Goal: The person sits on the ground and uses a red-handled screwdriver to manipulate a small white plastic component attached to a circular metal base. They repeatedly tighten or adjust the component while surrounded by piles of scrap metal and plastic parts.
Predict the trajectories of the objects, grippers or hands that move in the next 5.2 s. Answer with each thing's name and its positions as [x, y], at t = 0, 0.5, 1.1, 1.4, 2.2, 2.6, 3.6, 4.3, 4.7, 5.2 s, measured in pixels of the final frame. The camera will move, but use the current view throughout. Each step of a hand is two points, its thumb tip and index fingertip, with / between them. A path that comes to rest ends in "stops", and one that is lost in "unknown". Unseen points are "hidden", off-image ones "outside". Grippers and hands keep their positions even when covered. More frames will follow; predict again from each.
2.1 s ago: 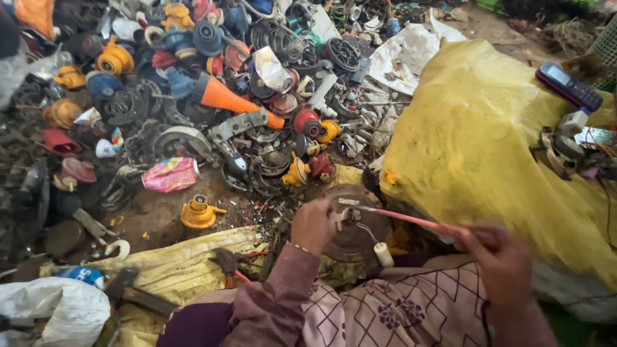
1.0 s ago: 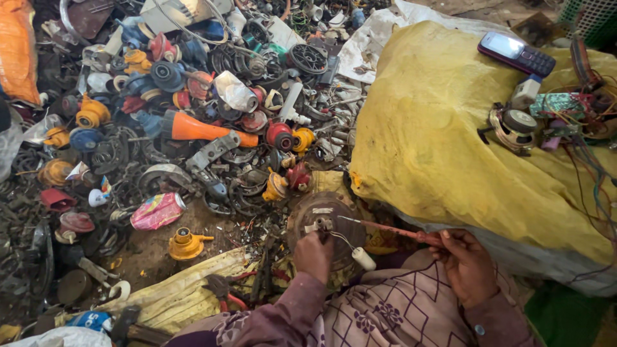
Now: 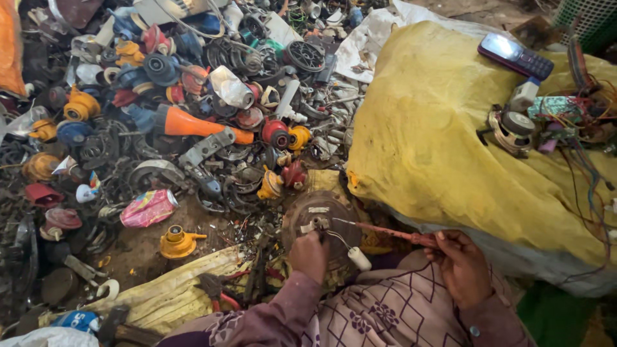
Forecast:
red-handled screwdriver: [400, 234] [399, 236] [396, 237] [398, 237] [398, 236] [398, 236] [397, 233] [382, 233] [377, 233] [374, 233]
round metal motor base: [321, 227] [321, 228] [321, 229] [320, 228] [321, 230] [321, 230] [319, 228] [312, 220] stops
left hand: [326, 241]/[318, 242] [328, 242]/[318, 241] [325, 244]/[318, 242] [328, 242]/[318, 240] [231, 239]/[198, 214] [289, 232]/[287, 225] [326, 235]/[312, 234] [314, 223]/[296, 223] [303, 228]/[289, 226] [303, 227]/[294, 226]
right hand: [444, 234]/[436, 235] [443, 236]/[436, 235] [441, 235]/[434, 237] [442, 235]/[435, 235] [442, 236]/[434, 237] [439, 234]/[431, 235] [438, 232]/[430, 233] [425, 232]/[419, 230] [421, 234]/[414, 230] [420, 234]/[412, 232]

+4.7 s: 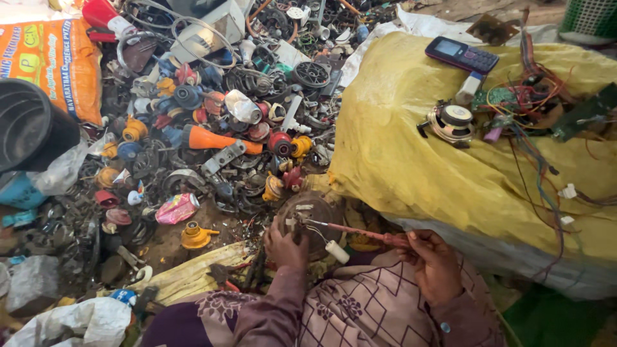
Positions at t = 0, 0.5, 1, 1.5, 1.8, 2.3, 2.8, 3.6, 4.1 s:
red-handled screwdriver: [371, 235] [369, 236] [378, 234] [386, 233] [388, 234] [392, 227] [395, 227] [397, 230] [416, 227]
small white cylindrical capacitor: [336, 252] [336, 252] [337, 252] [342, 246] [337, 202] [331, 197] stops
left hand: [307, 231]/[295, 228] [305, 230]/[297, 228] [303, 245]/[271, 215] [303, 243]/[291, 210] [328, 255]/[288, 209] [344, 243]/[293, 215] [338, 238]/[287, 213] [339, 228]/[295, 197] [314, 251]/[302, 200]
right hand: [416, 237]/[409, 233] [416, 237]/[409, 235] [422, 234]/[414, 234] [428, 232]/[421, 232] [429, 234]/[424, 232] [436, 228]/[431, 229] [435, 227]/[430, 228] [435, 228]/[429, 229] [432, 261]/[418, 247]

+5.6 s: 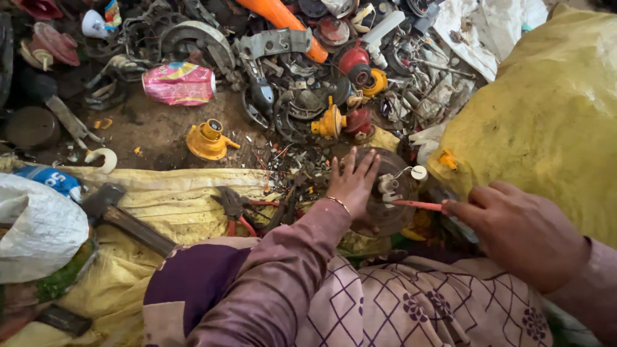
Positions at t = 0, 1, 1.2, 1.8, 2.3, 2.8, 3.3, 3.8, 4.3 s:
red-handled screwdriver: [426, 205] [425, 197] [422, 196] [400, 193] [414, 210] [428, 226] [399, 179] [364, 115] [378, 159]
round metal motor base: [380, 191] [379, 192] [377, 193] [377, 194] [378, 184] [378, 184] [376, 188] [372, 194] [368, 195]
left hand: [374, 231]/[376, 156] [375, 234]/[378, 156] [374, 235]/[376, 157] [362, 225]/[371, 159] [391, 209]/[398, 198] [391, 221]/[399, 207] [389, 194]/[379, 186] [378, 155]/[374, 145] [368, 177]/[363, 164]
right hand: [479, 223]/[450, 202] [461, 205]/[441, 192] [447, 211]/[438, 198] [426, 198]/[419, 189] [419, 219]/[413, 197] [389, 214]/[407, 186] [381, 213]/[388, 192] [366, 211]/[368, 205] [378, 207]/[390, 195]

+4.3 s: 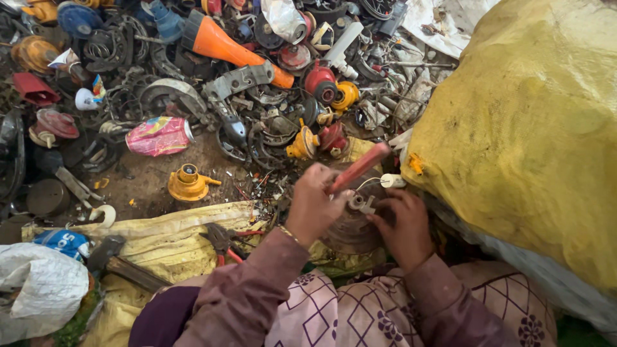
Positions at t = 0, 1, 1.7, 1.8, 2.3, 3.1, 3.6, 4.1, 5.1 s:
red-handled screwdriver: [353, 172] [350, 182] [348, 182] [346, 186] [351, 190] [349, 186] [340, 164] [342, 161] [355, 190]
small white cylindrical capacitor: [391, 180] [401, 178] [410, 194] [390, 268] [341, 245] stops
left hand: [345, 191]/[339, 179] [344, 212]/[337, 201] [342, 208]/[339, 198] [340, 206]/[337, 199] [346, 212]/[346, 201] [349, 201]/[347, 195] [344, 180]/[339, 180] [345, 177]/[341, 179] [352, 209]/[350, 198]
right hand: [369, 217]/[379, 204] [385, 212]/[386, 185] [375, 224]/[377, 216] [361, 236]/[367, 229] [357, 227]/[352, 214] [363, 228]/[350, 211] [360, 227]/[347, 198] [360, 226]/[347, 196] [370, 219]/[367, 200]

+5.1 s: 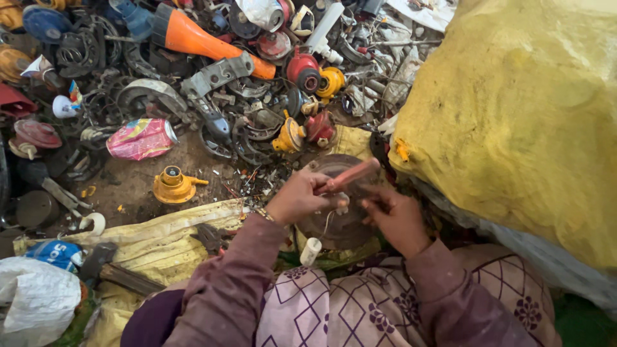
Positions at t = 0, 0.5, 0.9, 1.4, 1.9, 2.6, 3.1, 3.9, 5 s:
red-handled screwdriver: [345, 178] [327, 153] [332, 158] [336, 166] [337, 167] [333, 153] [324, 161] [338, 152] hidden
round metal motor base: [341, 202] [342, 198] [344, 199] [345, 199] [344, 198] [346, 192] [342, 191] [344, 181] [342, 179]
small white cylindrical capacitor: [310, 252] [297, 248] [319, 252] [340, 256] [343, 254] [354, 254] [365, 242] [374, 245] hidden
left hand: [343, 199]/[341, 187] [333, 177]/[325, 168] [335, 188]/[329, 172] [338, 191]/[323, 191] [336, 192]/[325, 188] [332, 181]/[324, 183] [326, 184]/[313, 191] [331, 182]/[324, 187] [374, 251]/[370, 242]
right hand: [363, 207]/[360, 188] [340, 210]/[349, 182] [355, 206]/[350, 182] [356, 205]/[353, 185] [357, 204]/[352, 183] [359, 197]/[358, 179] [348, 202]/[350, 175] [360, 192]/[363, 171] [405, 277]/[405, 248]

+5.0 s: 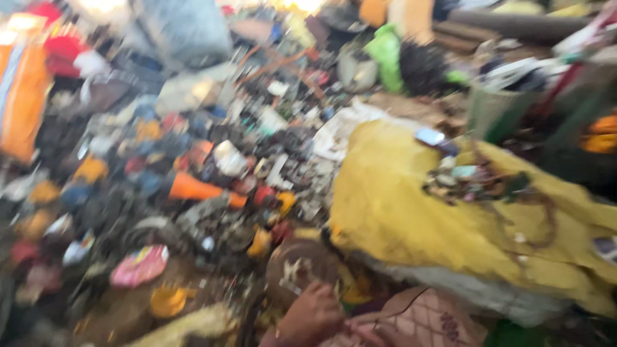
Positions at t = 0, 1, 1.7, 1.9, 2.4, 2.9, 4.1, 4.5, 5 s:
red-handled screwdriver: hidden hidden [371, 308] [374, 319] [381, 320] hidden [361, 275] [371, 276] [369, 273]
small white cylindrical capacitor: hidden [332, 300] [339, 263] [340, 269] [338, 298] [321, 315] stops
left hand: [341, 326]/[335, 318] [302, 261]/[304, 248] [327, 294]/[283, 252] [322, 296]/[285, 249] [316, 300]/[289, 248] [315, 302]/[291, 248] [323, 303]/[289, 249] stops

